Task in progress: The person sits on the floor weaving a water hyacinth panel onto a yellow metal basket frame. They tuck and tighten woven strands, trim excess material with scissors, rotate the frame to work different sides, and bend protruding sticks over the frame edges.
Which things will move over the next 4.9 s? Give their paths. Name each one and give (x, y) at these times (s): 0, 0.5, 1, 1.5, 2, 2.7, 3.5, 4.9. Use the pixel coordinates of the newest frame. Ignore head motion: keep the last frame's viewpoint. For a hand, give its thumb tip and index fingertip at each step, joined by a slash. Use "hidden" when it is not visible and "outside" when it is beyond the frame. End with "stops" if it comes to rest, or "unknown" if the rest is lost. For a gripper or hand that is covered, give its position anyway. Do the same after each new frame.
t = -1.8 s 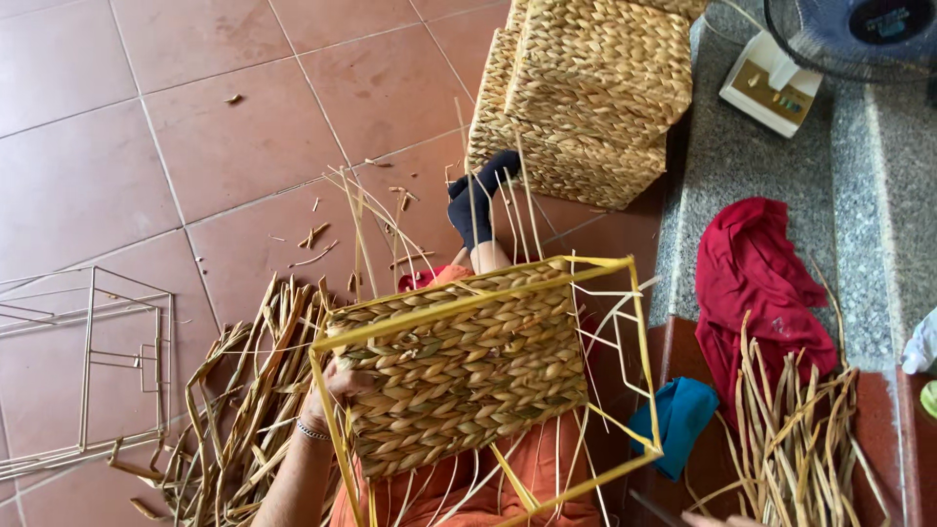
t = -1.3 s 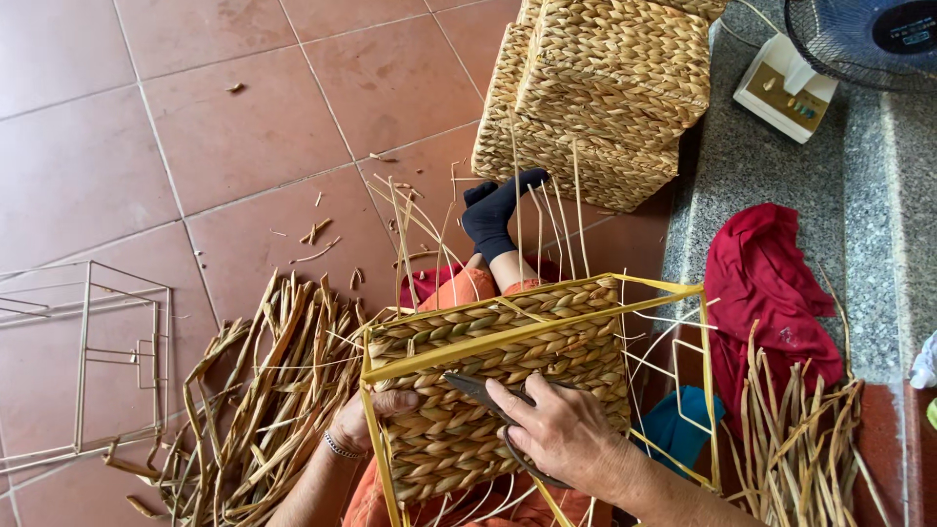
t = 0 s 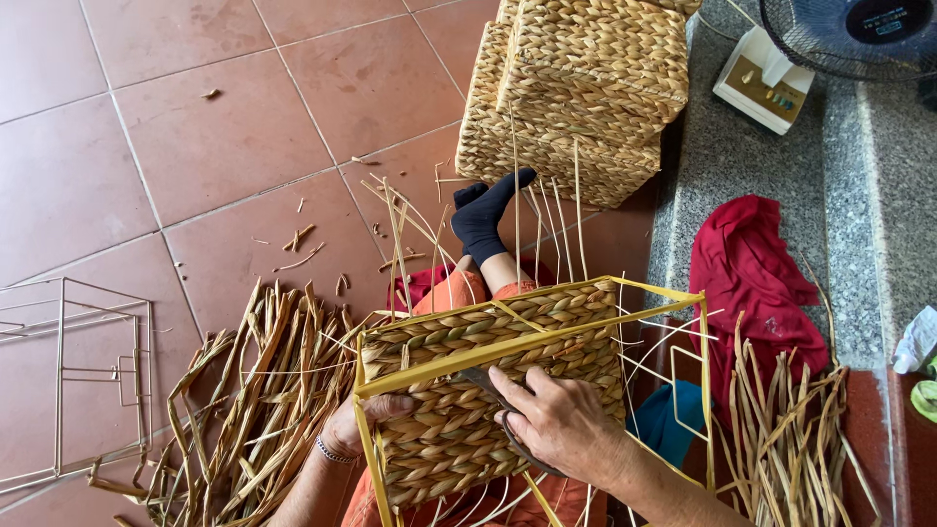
yellow metal basket frame with woven panel: (490, 388) (487, 388) (485, 390) (480, 387) (456, 347) (465, 224) (481, 403) (501, 396)
dark metal scissors: (507, 405) (518, 402) (533, 394) (683, 372) (685, 292) (769, 322) (650, 334) (566, 418)
left hand: (405, 404)/(417, 382) (404, 404)/(415, 384) (403, 405)/(412, 382) (391, 370)/(392, 361) (349, 327)/(347, 309) (283, 227)/(267, 188) (369, 348)/(370, 334) outside/(444, 516)
right hand: (502, 423)/(494, 375) (511, 411)/(505, 366) (518, 403)/(513, 352) (641, 358)/(655, 323) (658, 281)/(654, 271) (774, 289)/(744, 234) (624, 325)/(627, 300) (583, 428)/(569, 392)

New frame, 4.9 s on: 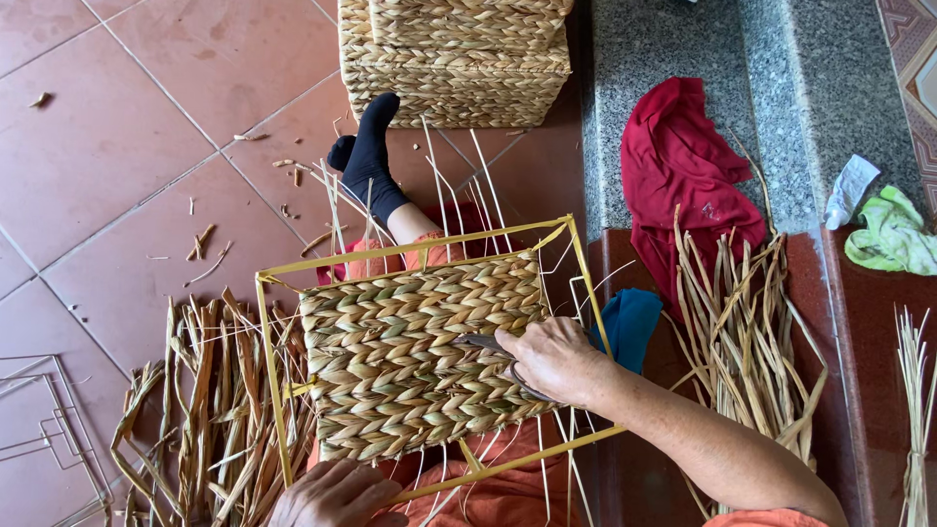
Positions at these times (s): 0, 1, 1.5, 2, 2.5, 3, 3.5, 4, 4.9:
dark metal scissors: (502, 356) (503, 356) (502, 357) (500, 356) (513, 353) (505, 352) (510, 370) (504, 368) (489, 383)
right hand: (520, 362)/(501, 330) (519, 362)/(514, 345) (506, 366)/(510, 346) (509, 353)/(498, 328) (525, 352)/(510, 326) (522, 346)/(507, 319) (518, 370)/(523, 362) (512, 370)/(522, 357) (484, 402)/(495, 377)

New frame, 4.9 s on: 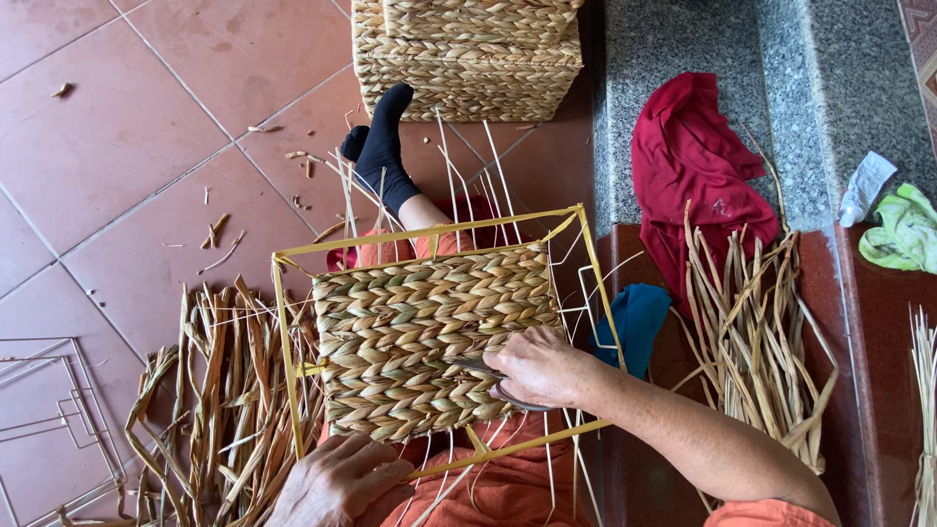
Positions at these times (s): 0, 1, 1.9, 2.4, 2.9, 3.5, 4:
dark metal scissors: (495, 376) (496, 376) (487, 294) (481, 292) (624, 331) (533, 417) (512, 405)
left hand: (408, 493)/(405, 469) (408, 494)/(404, 466) (399, 488)/(407, 469) (403, 494)/(405, 464) (390, 466)/(390, 450) (389, 435)/(380, 423) (393, 419)/(375, 418)
right hand: (489, 395)/(501, 370) (493, 386)/(518, 371) (498, 293)/(488, 269) (491, 290)/(478, 265) (597, 355)/(597, 294) (534, 432)/(530, 382) (529, 392)/(488, 392)

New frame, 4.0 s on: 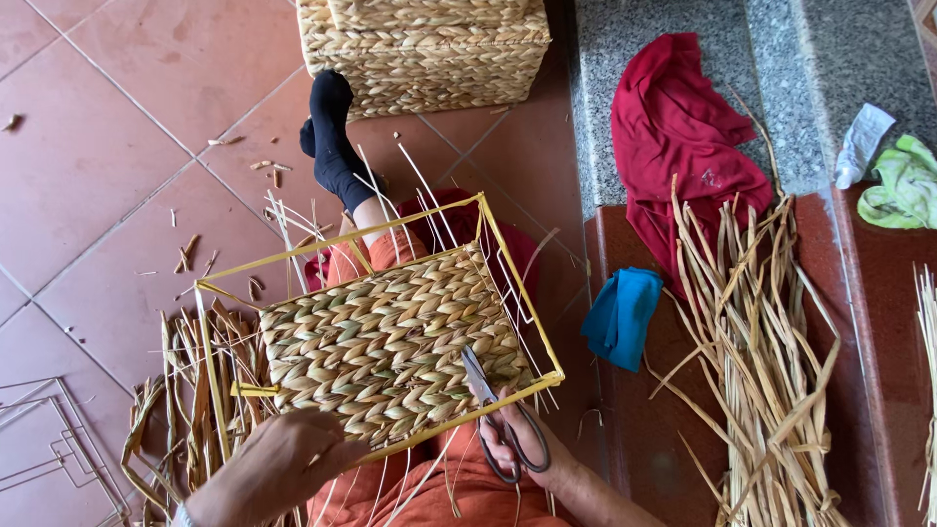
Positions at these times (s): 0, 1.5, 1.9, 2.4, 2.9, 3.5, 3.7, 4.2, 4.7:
yellow metal basket frame with woven panel: (395, 344) (388, 353) (387, 354) (387, 353) (392, 348) (392, 341) (393, 336) (365, 298) (269, 183)
dark metal scissors: (495, 410) (483, 420) (483, 416) (510, 446) (681, 391) (671, 393) stops
left hand: (361, 446)/(343, 445) (437, 356)/(439, 353) (438, 357)/(439, 354) (450, 363)/(442, 354) (335, 408)/(336, 386) (241, 425)/(227, 390) (244, 429)/(232, 393) (189, 356)/(145, 324) (113, 271)/(111, 209)
right hand: (510, 397)/(470, 397) (490, 391)/(454, 418) (489, 389)/(463, 420) (518, 446)/(501, 450) (659, 384)/(680, 368) (664, 383)/(685, 361) (640, 340)/(647, 332) (492, 252)/(496, 235) (410, 194)/(392, 186)

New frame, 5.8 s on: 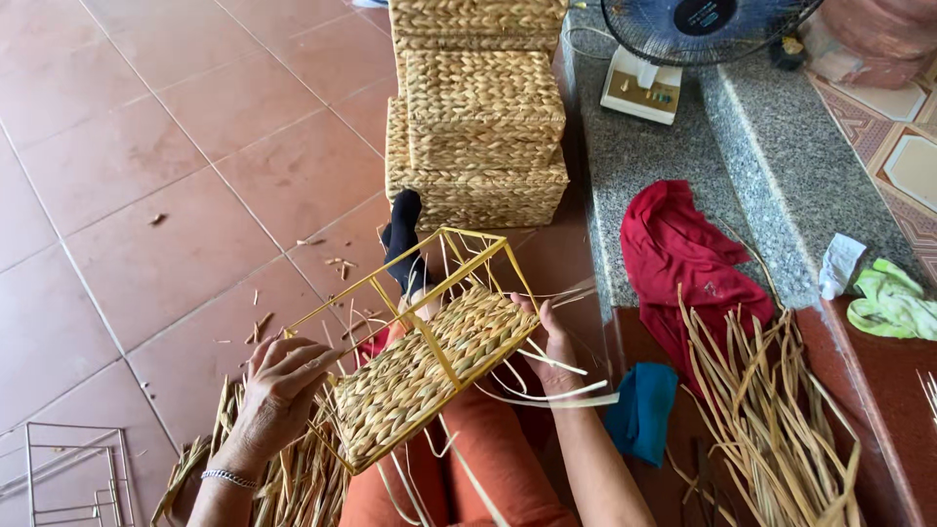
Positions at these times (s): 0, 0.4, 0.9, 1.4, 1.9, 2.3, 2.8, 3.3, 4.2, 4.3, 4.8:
yellow metal basket frame with woven panel: (417, 359) (432, 357) (446, 355) (445, 360) (441, 355) (443, 345) (443, 346) (442, 354) (444, 369) (444, 371) (438, 363)
left hand: (326, 371)/(337, 348) (290, 431)/(267, 404) (361, 454)/(354, 422) (355, 457)/(343, 428) (392, 410)/(392, 385) (414, 412)/(407, 383) (414, 404)/(413, 400) (414, 405)/(414, 396) (467, 501)/(459, 499) (466, 511)/(461, 506) (408, 374)/(411, 353)
right hand: (551, 299)/(522, 295) (544, 345)/(537, 336) (568, 354)/(558, 343) (590, 440)/(591, 427) (428, 486)/(428, 476) (408, 418)/(406, 414) (435, 431)/(430, 404) (444, 439)/(444, 435) (503, 354)/(514, 326) (506, 319)/(525, 276) (478, 294)/(491, 286)

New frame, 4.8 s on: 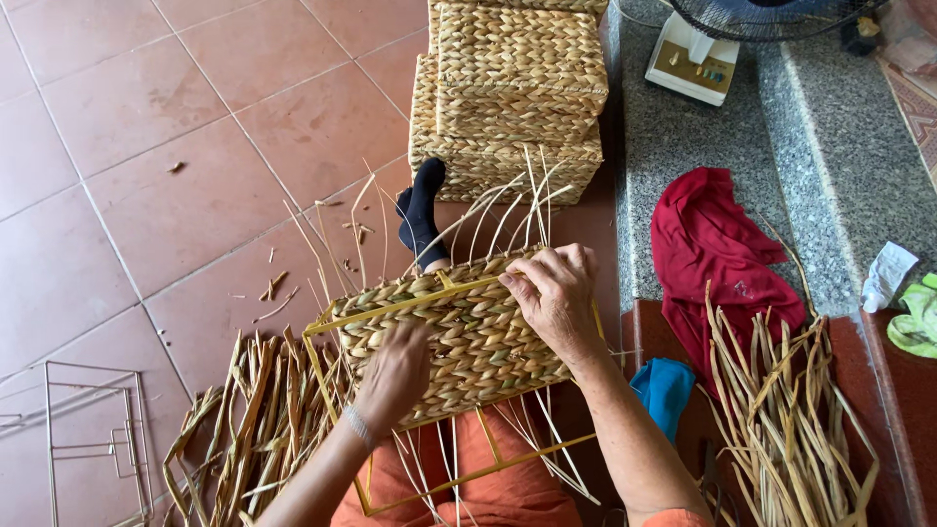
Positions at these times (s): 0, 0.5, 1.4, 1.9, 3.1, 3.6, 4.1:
left hand: (418, 350)/(423, 329) (412, 287)/(408, 254) (428, 258)/(423, 253) (411, 228)/(408, 230) (416, 280)/(421, 267) (449, 270)/(447, 267) (435, 282)/(434, 280)
right hand: (499, 278)/(513, 270) (496, 277)/(509, 270) (446, 289)/(457, 263) (439, 284)/(453, 276) (455, 248)/(443, 238) (471, 256)/(464, 245) (574, 355)/(581, 317)

